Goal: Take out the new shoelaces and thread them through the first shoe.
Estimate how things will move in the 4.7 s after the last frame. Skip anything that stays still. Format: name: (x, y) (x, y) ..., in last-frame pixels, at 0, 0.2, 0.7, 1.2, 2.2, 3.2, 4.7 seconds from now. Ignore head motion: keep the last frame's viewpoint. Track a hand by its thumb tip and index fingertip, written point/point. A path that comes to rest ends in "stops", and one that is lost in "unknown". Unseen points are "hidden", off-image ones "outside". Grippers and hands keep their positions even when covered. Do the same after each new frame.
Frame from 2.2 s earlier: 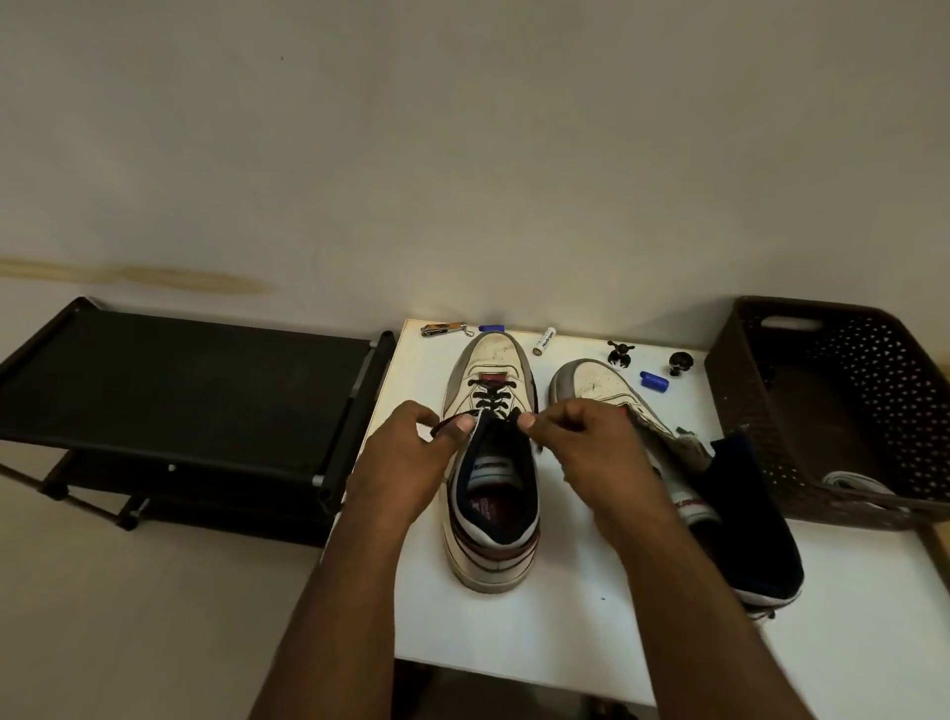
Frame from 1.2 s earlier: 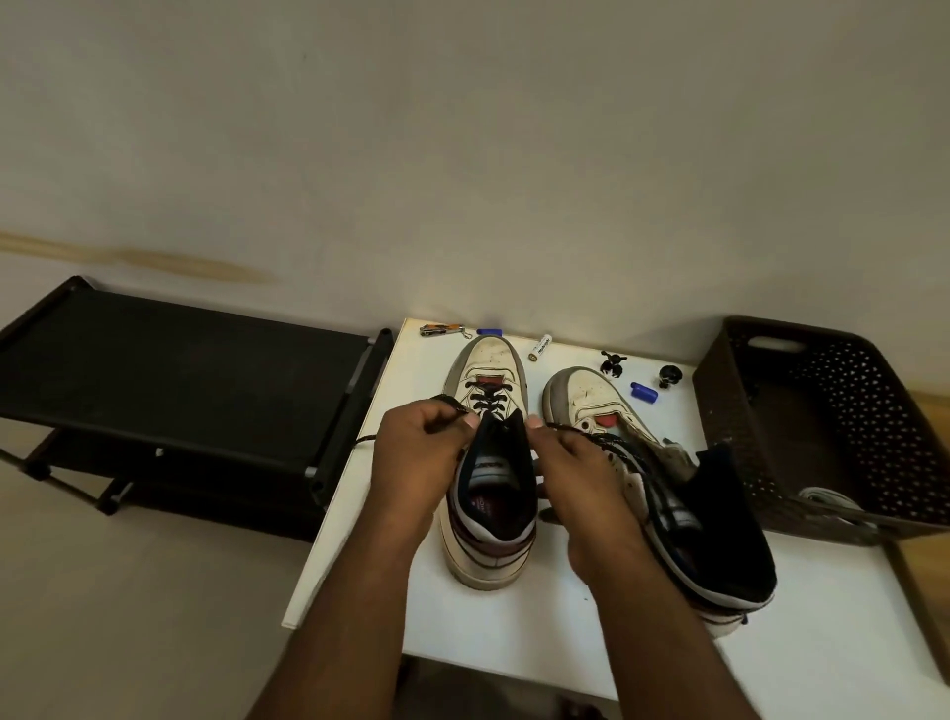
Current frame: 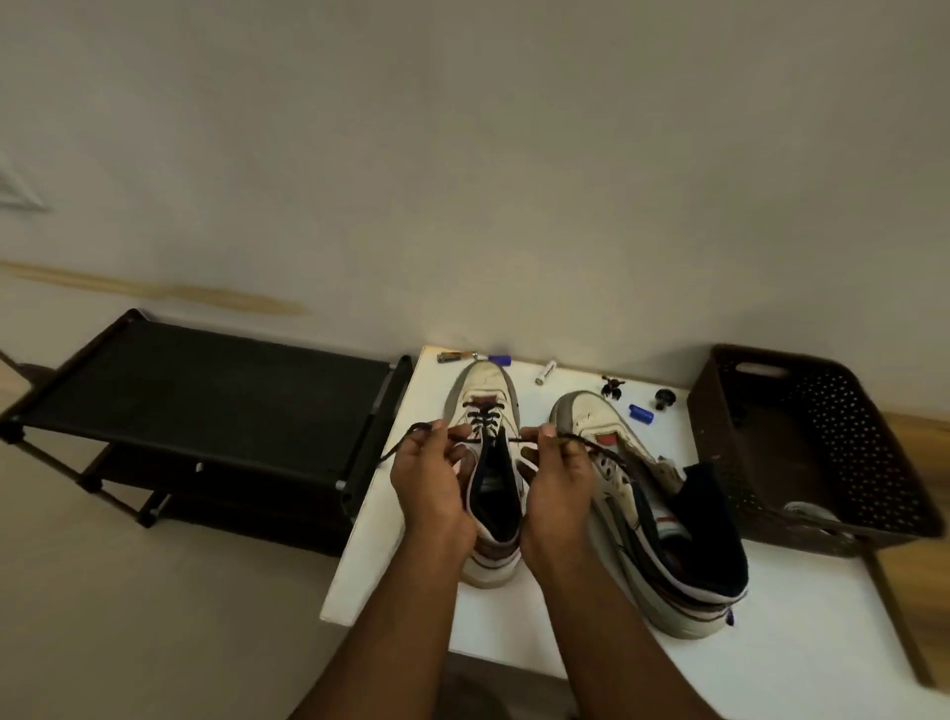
white sneaker with red trim: (488, 472) (487, 512) stops
black shoelace: (485, 420) (484, 423) (477, 448) (477, 376) (598, 400) (571, 431) (491, 444)
left hand: (441, 428)/(454, 425) (428, 365)/(448, 375) (479, 54)/(431, 140) outside unknown
right hand: (548, 426)/(525, 433) (546, 374)/(516, 383) (568, 120)/(531, 147) outside outside outside (768, 194)/(820, 167)

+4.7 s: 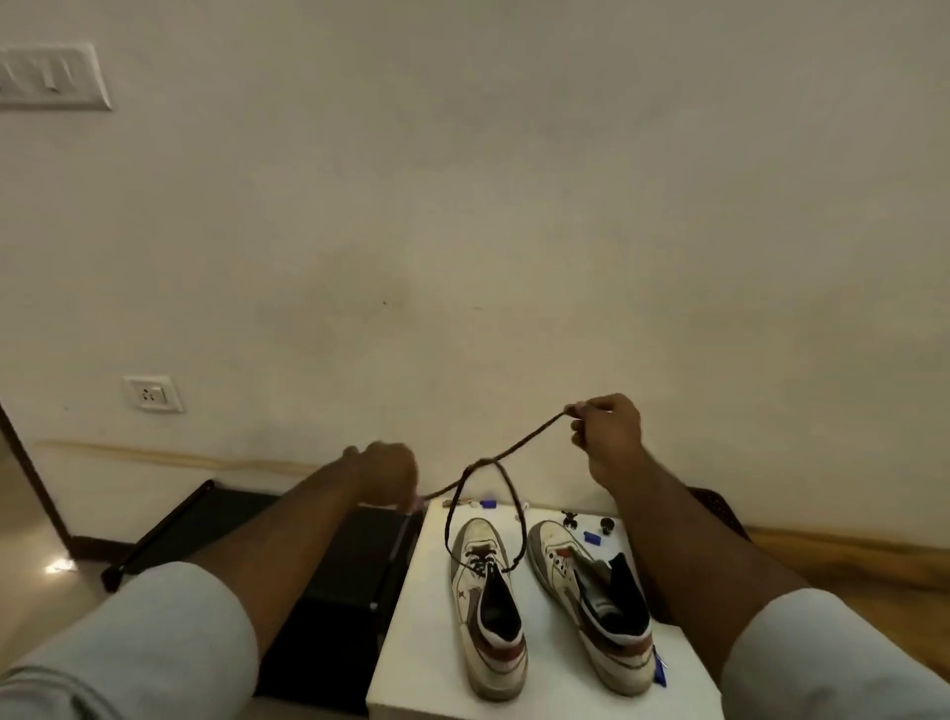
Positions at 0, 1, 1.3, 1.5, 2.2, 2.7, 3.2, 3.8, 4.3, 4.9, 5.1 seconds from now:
black shoelace: (485, 520) (480, 556) (483, 558) (486, 561) (488, 563) (491, 563) (492, 571) (496, 534) (504, 483) stops
left hand: (414, 507)/(402, 502) (434, 576)/(440, 577) (392, 588)/(393, 565) (456, 575)/(446, 547) (461, 585)/(465, 609) (476, 572)/(485, 575) (465, 581)/(475, 584) (486, 441)/(496, 449) (514, 353)/(514, 354) (524, 340)/(520, 341) (525, 341)/(523, 340)
right hand: (581, 413)/(589, 406) (519, 542)/(514, 549) (588, 516)/(599, 494) (537, 547)/(528, 526) (522, 570)/(519, 577) (514, 565)/(501, 570) (517, 574)/(509, 575) (528, 463)/(512, 470) (519, 357)/(507, 371) (517, 362)/(499, 369) (517, 365)/(499, 373)

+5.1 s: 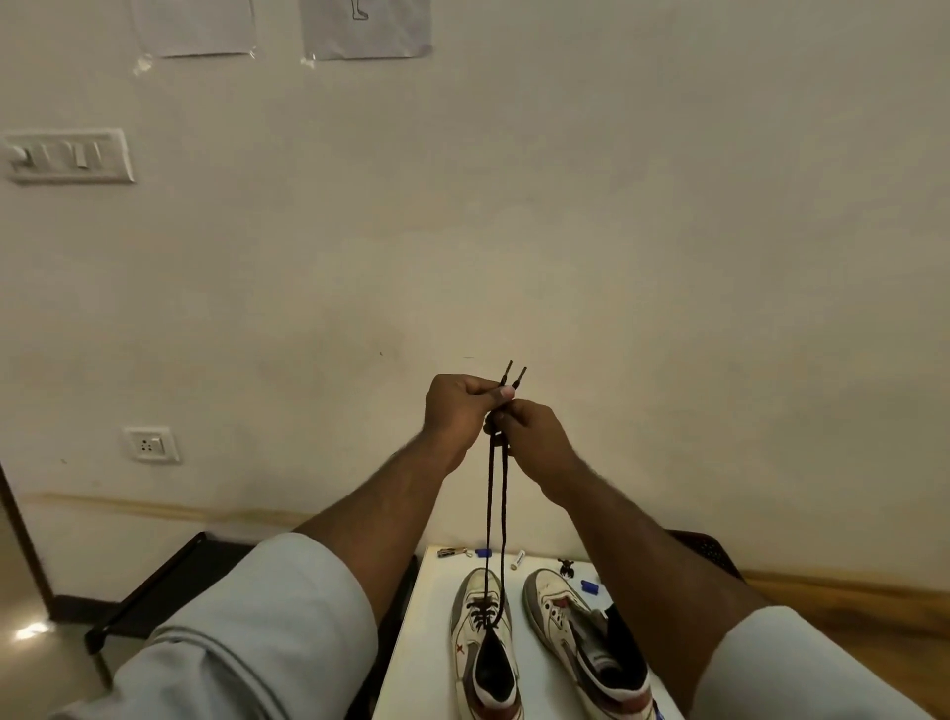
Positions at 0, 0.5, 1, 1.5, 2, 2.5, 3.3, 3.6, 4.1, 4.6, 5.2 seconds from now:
black shoelace: (496, 534) (493, 530) (488, 520) (489, 606) (489, 616) (494, 617) (493, 624) (495, 609) (496, 609) (508, 613) (496, 618)
left hand: (509, 390)/(508, 389) (504, 377)/(505, 375) (494, 539)/(493, 547) (480, 584)/(481, 606) (485, 628)/(488, 630) (477, 620)/(485, 630) (476, 651)/(479, 647) (490, 583)/(498, 584) (482, 584)/(490, 566) (500, 603)/(496, 584) (484, 578)/(485, 583)
right hand: (502, 413)/(486, 421) (498, 399)/(483, 408) (493, 387)/(484, 393) (507, 604)/(489, 599) (498, 624)/(491, 620) (500, 628)/(492, 628) (506, 627)/(513, 632) (511, 588)/(500, 588) (507, 584)/(499, 566) (510, 611)/(509, 568) (502, 614)/(507, 614)

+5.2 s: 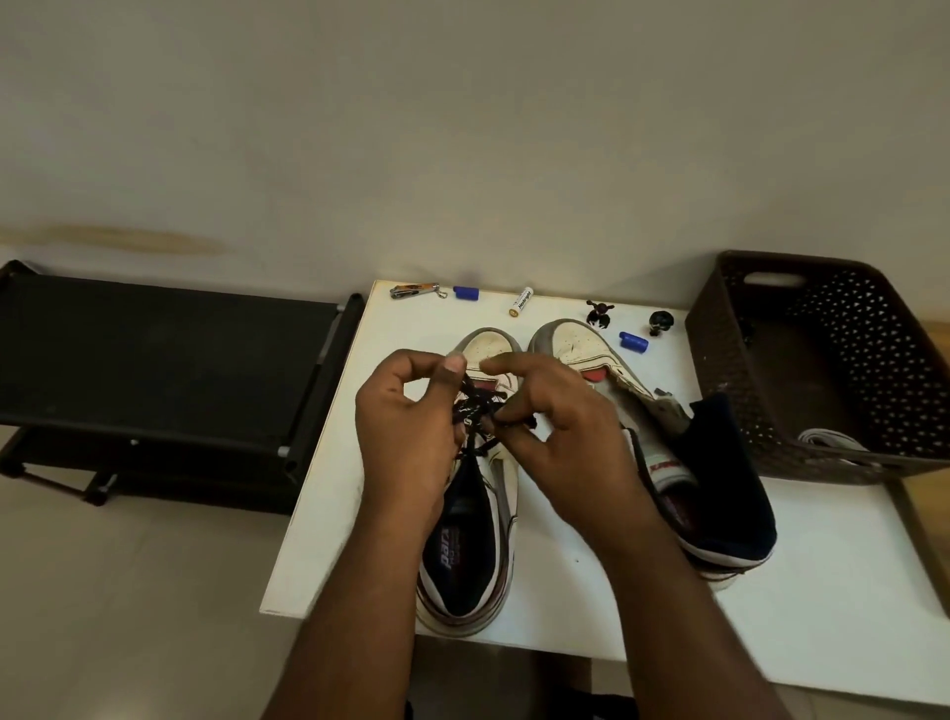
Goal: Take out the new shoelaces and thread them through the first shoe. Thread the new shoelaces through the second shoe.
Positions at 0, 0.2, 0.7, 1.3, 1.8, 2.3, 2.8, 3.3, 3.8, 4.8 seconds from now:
white sneaker with red trim: (471, 484) (471, 484) (471, 484) (471, 484) (442, 453) (449, 428) (431, 428) (406, 394) (396, 395) (396, 395)
white sneaker with red trim: (661, 448) (661, 448) (661, 448) (661, 448) (661, 448) (661, 448) (661, 448) (653, 451) (629, 451) (551, 497)
black shoelace: (479, 408) (479, 417) (487, 406) (488, 428) (473, 382) (464, 384) (449, 373) (422, 365) (401, 369) (401, 369)
left hand: (455, 351)/(456, 362) (469, 361)/(445, 332) (511, 429)/(490, 455) (411, 500)/(382, 541) (354, 373)/(371, 389) (319, 388)/(345, 400) (418, 383)/(409, 374) (444, 378)/(405, 343) (661, 491)/(654, 479) (709, 358)/(725, 293)
right hand: (491, 417)/(502, 424) (491, 422)/(497, 426) (490, 412)/(519, 403) (542, 393)/(558, 409) (556, 366)/(577, 374) (539, 386)/(545, 392) (455, 386)/(462, 360) (524, 395)/(541, 345) (714, 466)/(693, 419) (784, 339)/(763, 321)

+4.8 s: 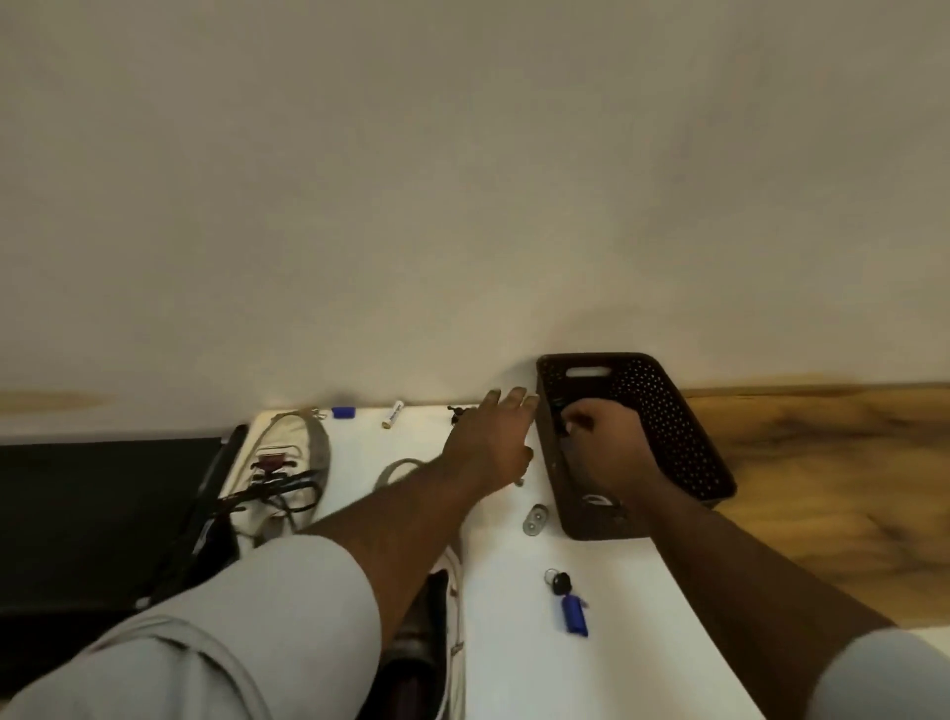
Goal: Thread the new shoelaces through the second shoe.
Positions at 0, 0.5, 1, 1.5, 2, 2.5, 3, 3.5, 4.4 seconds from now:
black shoelace: hidden hidden (421, 533) (438, 691) (420, 686) (266, 495) (250, 690) (256, 704) (324, 603)
left hand: (526, 447)/(532, 393) (539, 432)/(558, 405) (383, 504)/(408, 521) outside (234, 546)/(215, 455) (126, 478)/(155, 463) (310, 574)/(299, 599) (315, 606)/(304, 627) (304, 591)/(302, 615)
right hand: (576, 424)/(564, 411) (562, 420)/(556, 412) (402, 563)/(409, 562) (472, 618)/(480, 712) (338, 516)/(339, 534) (510, 542)/(532, 591) (357, 560)/(339, 565) (364, 593)/(352, 572) (324, 622)/(313, 592)

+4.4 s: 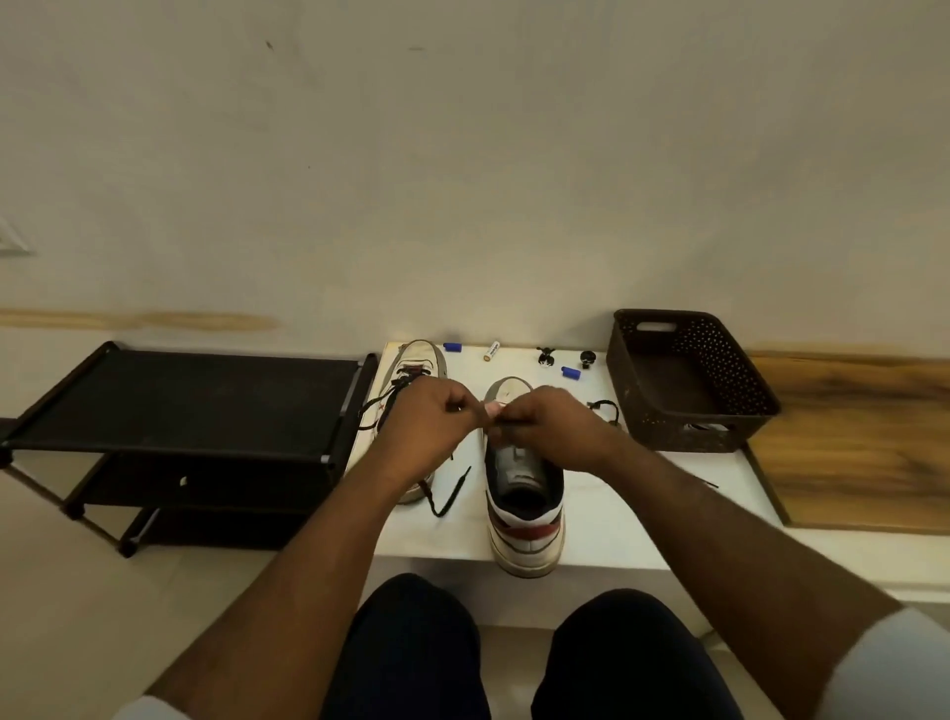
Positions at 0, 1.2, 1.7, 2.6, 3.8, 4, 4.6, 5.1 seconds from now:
white sneaker with red trim: (524, 478) (519, 471) (523, 511) (519, 534) (518, 532) (515, 528) stops
black shoelace: (497, 419) (602, 450) (607, 441) (598, 434) stops
left hand: (495, 400)/(490, 418) (447, 439)/(466, 436) (475, 414)/(469, 402) (478, 416)/(473, 392) (486, 428)/(480, 407) (489, 432)/(484, 406) (480, 460)/(487, 452) (479, 449)/(470, 466)
right hand: (494, 434)/(481, 422) (462, 512)/(497, 497) (505, 449)/(505, 454) (502, 456)/(502, 453) (497, 445)/(517, 454) (498, 446)/(514, 454) (485, 443)/(490, 437) (490, 437)/(489, 441)

